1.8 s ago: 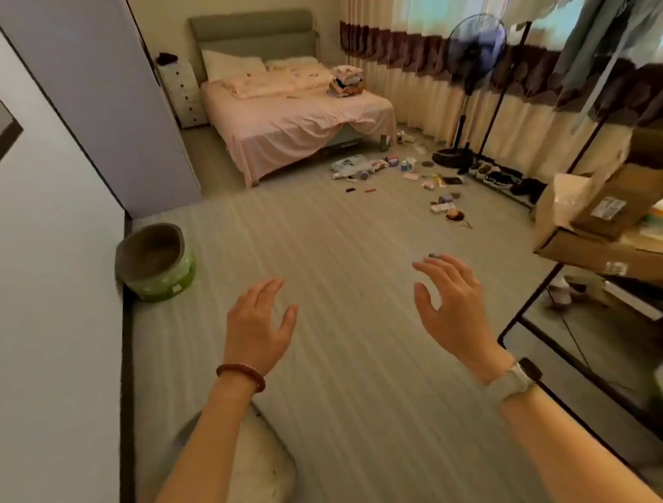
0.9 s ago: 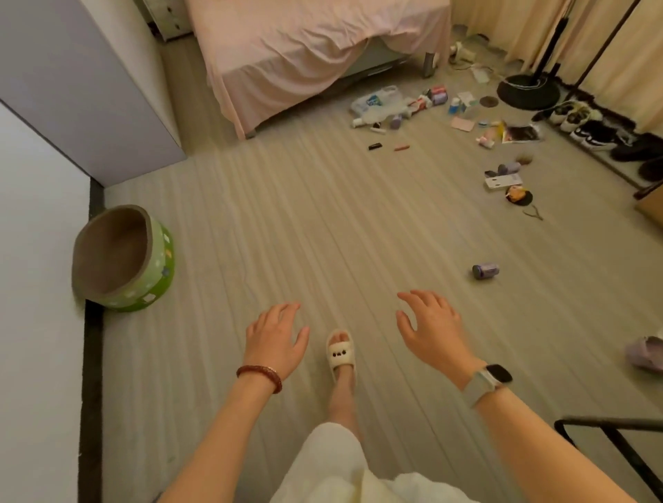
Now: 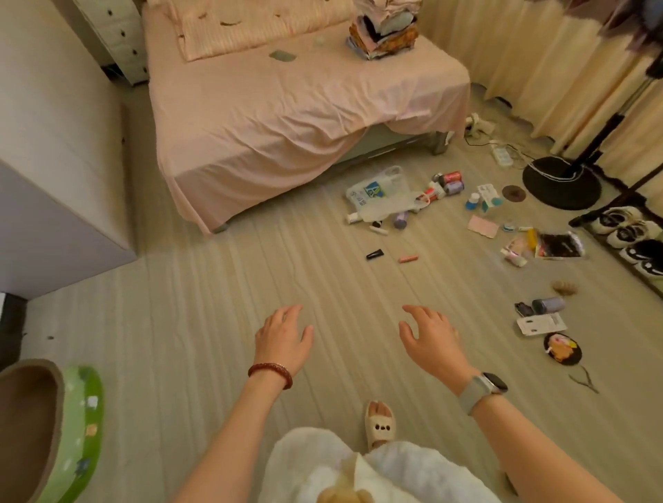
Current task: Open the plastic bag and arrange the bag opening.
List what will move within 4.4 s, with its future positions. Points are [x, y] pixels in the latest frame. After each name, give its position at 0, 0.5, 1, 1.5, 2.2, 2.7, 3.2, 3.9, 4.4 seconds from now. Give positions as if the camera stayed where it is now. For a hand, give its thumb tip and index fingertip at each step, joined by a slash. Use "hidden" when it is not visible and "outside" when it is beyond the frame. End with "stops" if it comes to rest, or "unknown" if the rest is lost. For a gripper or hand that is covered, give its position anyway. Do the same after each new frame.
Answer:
white printed plastic bag: [381, 194] [381, 194] [381, 194] [381, 194] [378, 198] [400, 183] [395, 194] [415, 198] [405, 204]
left hand: [308, 321]/[299, 301] [258, 174]/[253, 168] [312, 99]/[312, 99] [378, 111]/[383, 113] [396, 189]/[395, 190] [432, 176]/[433, 177] [421, 185]/[422, 187] [416, 195]/[416, 194] [416, 192]/[425, 178]
right hand: [401, 319]/[402, 303] [330, 161]/[335, 160] [362, 112]/[369, 116] [403, 126]/[406, 130] [405, 198]/[414, 191] [427, 187]/[433, 183] [414, 194]/[416, 192] [439, 206]/[436, 203] [422, 207]/[424, 212]

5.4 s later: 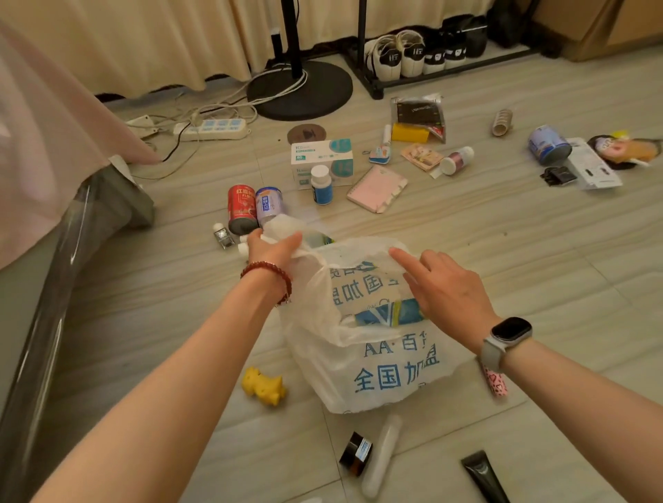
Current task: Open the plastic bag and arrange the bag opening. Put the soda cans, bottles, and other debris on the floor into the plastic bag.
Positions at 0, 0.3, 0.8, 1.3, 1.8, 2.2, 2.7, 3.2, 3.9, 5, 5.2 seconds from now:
white printed plastic bag: [368, 327] [389, 330] [359, 318] [362, 321] [360, 324] [402, 313] [426, 263] [410, 292] [413, 297] [419, 300] [419, 300]
purple drink can: [356, 362] [356, 362] [356, 362] [356, 362] [356, 362] [356, 362] [356, 362] [356, 362] [356, 362] [362, 279] [384, 283]
translucent white tube: [381, 455] [381, 455] [381, 455] [381, 455] [381, 455] [381, 455] [381, 455] [381, 455] [381, 455] [446, 276] [443, 301]
left hand: [301, 233]/[274, 229] [286, 248]/[302, 255] [275, 271]/[299, 281] [272, 298]/[297, 273] [259, 276]/[284, 278] [311, 278]/[318, 287] [395, 275]/[404, 258] [390, 316]/[384, 273] [372, 311]/[370, 269] [376, 298]/[343, 270] [396, 291]/[364, 286]
right hand: [413, 282]/[398, 251] [466, 251]/[464, 257] [435, 260]/[431, 248] [439, 260]/[439, 251] [434, 308]/[431, 308] [495, 267]/[485, 277] [470, 262]/[455, 244] [444, 305]/[442, 262] [455, 270]/[458, 262] [459, 287]/[466, 285] [448, 311]/[461, 319]

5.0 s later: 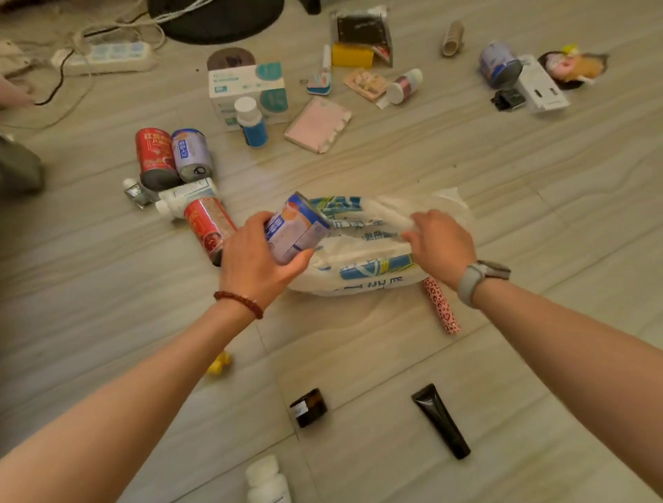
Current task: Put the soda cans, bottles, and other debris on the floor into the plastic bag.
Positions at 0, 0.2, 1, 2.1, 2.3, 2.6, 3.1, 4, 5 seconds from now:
purple drink can: [296, 228] [327, 230] [329, 250] stops
translucent white tube: [392, 216] [391, 244] [387, 251] [387, 251] [387, 251] [387, 251] [387, 251] hidden hidden
small dark jar: [308, 408] [308, 408] [311, 407] [361, 274] stops
black cosmetic tube: [441, 420] [441, 420] [443, 427] [377, 261] stops
pink leopard-print tube: [441, 306] [441, 306] [441, 306] [437, 300] [407, 328] [372, 355] [409, 239] hidden hidden
white pill bottle: [267, 481] [267, 481] [267, 481] [267, 481] [267, 481] outside [359, 239] [370, 230] hidden
white bottle with blue and silver label: [240, 273] [240, 273] [240, 273] [240, 273] [240, 273] [240, 273] [240, 273] [240, 273] [339, 212]
yellow toy figure: [219, 363] [219, 363] [219, 363] [219, 363] [219, 363] [219, 363] [219, 363] [219, 363] [243, 252]
left hand: [313, 248]/[275, 219] [340, 237]/[306, 236] [322, 433]/[331, 381] [338, 372]/[336, 348] outside/[321, 459] outside/[304, 475] [375, 243]/[354, 245] [287, 296]/[280, 270] [261, 252]/[243, 235]
right hand: [405, 227]/[413, 224] [396, 254]/[410, 260] [412, 405]/[420, 374] [432, 315]/[450, 307] [407, 344]/[420, 338] [371, 371]/[375, 355] [408, 246]/[417, 247] [372, 253]/[373, 221] [325, 220]/[348, 188]

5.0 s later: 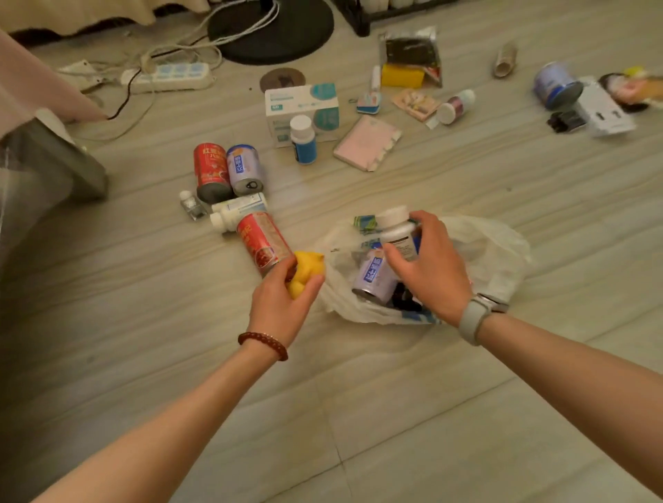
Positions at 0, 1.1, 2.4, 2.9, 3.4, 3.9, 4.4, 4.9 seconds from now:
white bottle with blue and silver label: [399, 234] [468, 249] stops
yellow toy figure: [306, 272] [356, 252] stops
purple drink can: [245, 169] [245, 169] [245, 169] [245, 169] [245, 169] [245, 169] [240, 172] [329, 184]
red drink can: [265, 243] [265, 243] [265, 243] [265, 243] [265, 243] [265, 243] [267, 243] [258, 276]
left hand: [320, 272]/[301, 253] [338, 230]/[334, 230] unknown
right hand: [386, 242]/[410, 210] [513, 221]/[513, 219] unknown

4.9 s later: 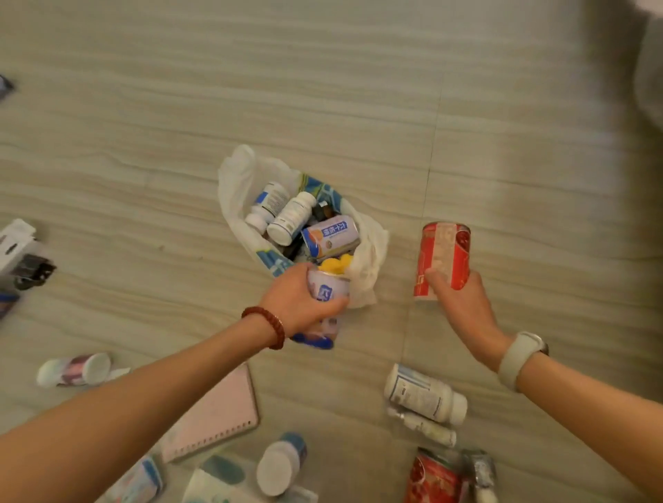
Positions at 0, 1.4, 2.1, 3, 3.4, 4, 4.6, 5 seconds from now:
white printed plastic bag: [300, 223] [275, 231] [271, 247] stops
purple drink can: [322, 308] hidden [260, 263] stops
red drink can: [442, 259] [257, 238] [229, 291] [235, 285] stops
white pill bottle: [425, 394] [425, 394] hidden [345, 326] [271, 224] [274, 233] stops
blue bottle with white cap: [281, 464] [281, 464] [281, 464] [266, 459] [231, 324] [230, 243] [229, 252] [229, 252]
small white tube: [423, 425] [423, 425] [423, 425] [423, 425] [423, 425] [423, 425] [348, 390] [340, 350]
white and teal box: [238, 484] [238, 484] [238, 484] [238, 484] [238, 484] [238, 484] outside [249, 471]
left hand: [348, 299]/[324, 275] [195, 254]/[197, 263] [185, 300]/[184, 306] [291, 452]/[292, 416] [230, 311]/[234, 302] [258, 281]/[238, 245] outside/[318, 492] [293, 480]/[300, 403]
right hand: [427, 268]/[443, 265] [246, 262]/[264, 220] [233, 291]/[242, 287] [322, 315]/[338, 284] [264, 236]/[273, 208] [374, 390]/[375, 363] [340, 397]/[344, 388] [328, 350]/[325, 327]

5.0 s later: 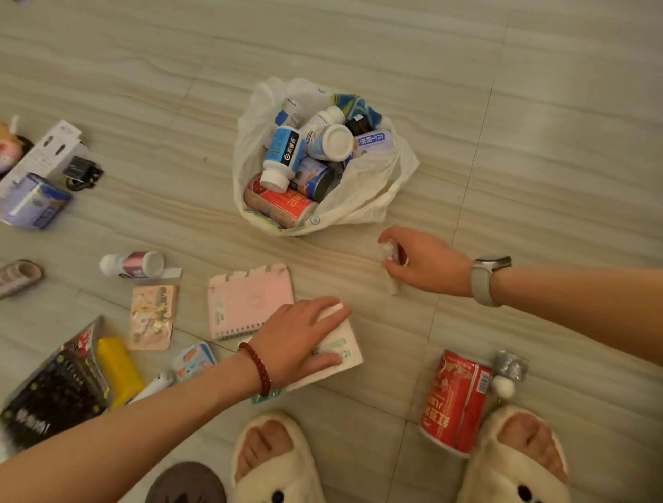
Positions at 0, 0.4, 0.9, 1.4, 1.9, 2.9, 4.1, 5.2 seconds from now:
white printed plastic bag: [323, 156] [323, 156] [337, 155] [371, 161] [367, 150] [363, 148] [381, 160] [381, 160]
small white tube: [390, 261] [399, 133] [349, 127] hidden hidden hidden hidden hidden
white and teal box: [306, 353] [306, 326] [280, 201] [303, 158] [373, 159] [419, 169] stops
red drink can: [456, 402] [456, 402] [456, 402] [456, 402] [456, 402] [456, 402] [435, 391] [293, 157]
small glass bottle with round white cap: [508, 373] [508, 373] [508, 373] [508, 373] [508, 373] [508, 373] [497, 368] [355, 173]
left hand: [346, 363]/[351, 303] [331, 339]/[330, 256] [299, 185]/[235, 93] [330, 133]/[246, 38] [409, 148]/[380, 107] [374, 190]/[362, 206] [397, 391]/[438, 364] [310, 188]/[275, 146]
right hand: [380, 258]/[377, 239] [388, 135]/[391, 119] [377, 133]/[377, 122] [421, 143]/[419, 153] [458, 115]/[461, 140] [497, 64]/[490, 83] [503, 363]/[491, 347] [375, 157]/[366, 143]

